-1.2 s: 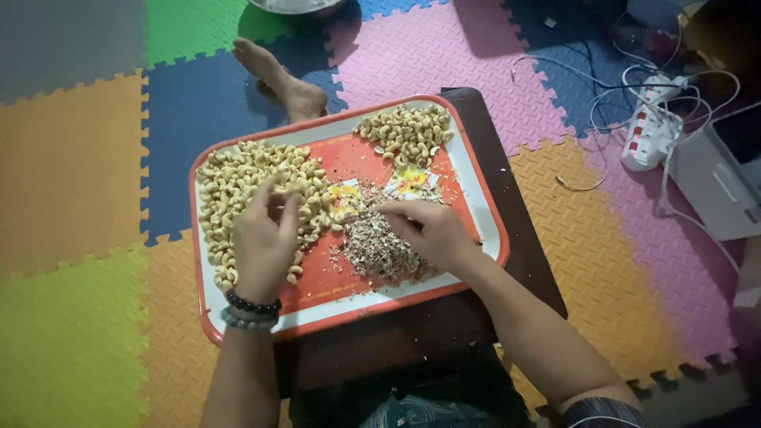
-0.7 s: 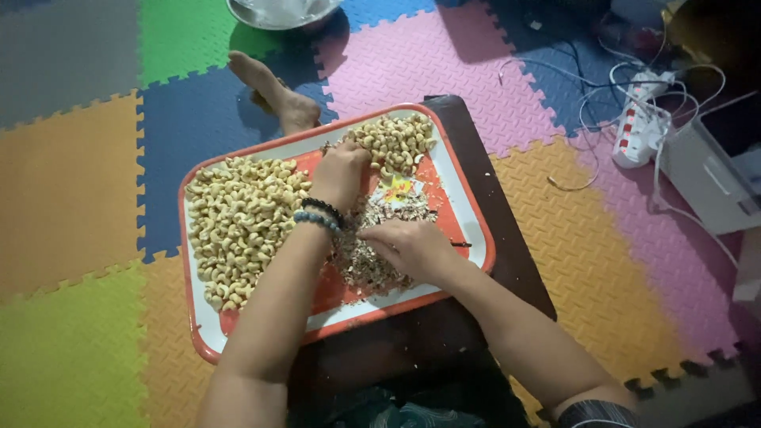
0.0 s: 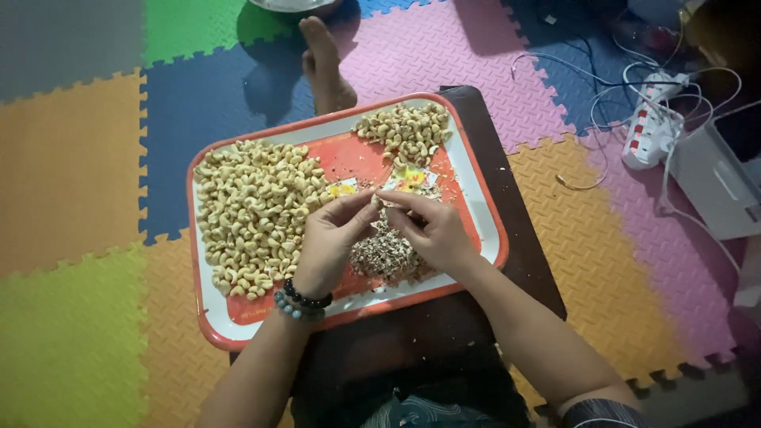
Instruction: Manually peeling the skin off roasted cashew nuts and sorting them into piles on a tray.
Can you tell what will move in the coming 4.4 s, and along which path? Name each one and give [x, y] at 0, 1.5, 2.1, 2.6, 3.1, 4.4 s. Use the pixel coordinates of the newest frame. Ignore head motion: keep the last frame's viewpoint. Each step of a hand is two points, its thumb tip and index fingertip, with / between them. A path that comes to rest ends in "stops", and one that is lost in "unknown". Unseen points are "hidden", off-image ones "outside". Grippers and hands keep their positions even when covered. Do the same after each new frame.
cashew nut: hidden hidden hidden [373, 185] [368, 210] [366, 211]
left hand: [376, 206]/[372, 192] [372, 212]/[375, 203] [382, 168]/[387, 159] [378, 189]/[371, 180] [370, 220]/[366, 212] [367, 217]/[365, 207]
right hand: [393, 210]/[381, 192] [386, 211]/[377, 203] [406, 211]/[399, 206] [404, 200]/[395, 181] [383, 216]/[370, 202] [382, 214]/[368, 204]

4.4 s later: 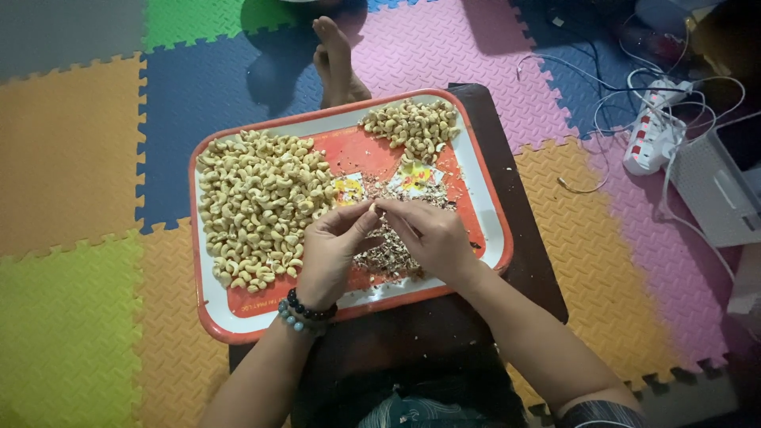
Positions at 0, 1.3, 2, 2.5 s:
small thin peeling knife: [474, 245] [476, 247] [485, 247] [492, 246]
left hand: [374, 213]/[371, 203] [371, 210]/[376, 202] [366, 211]/[375, 209] [380, 170]/[386, 167]
right hand: [390, 211]/[376, 200] [393, 211]/[381, 198] [396, 209]/[385, 199] [409, 202]/[400, 192]

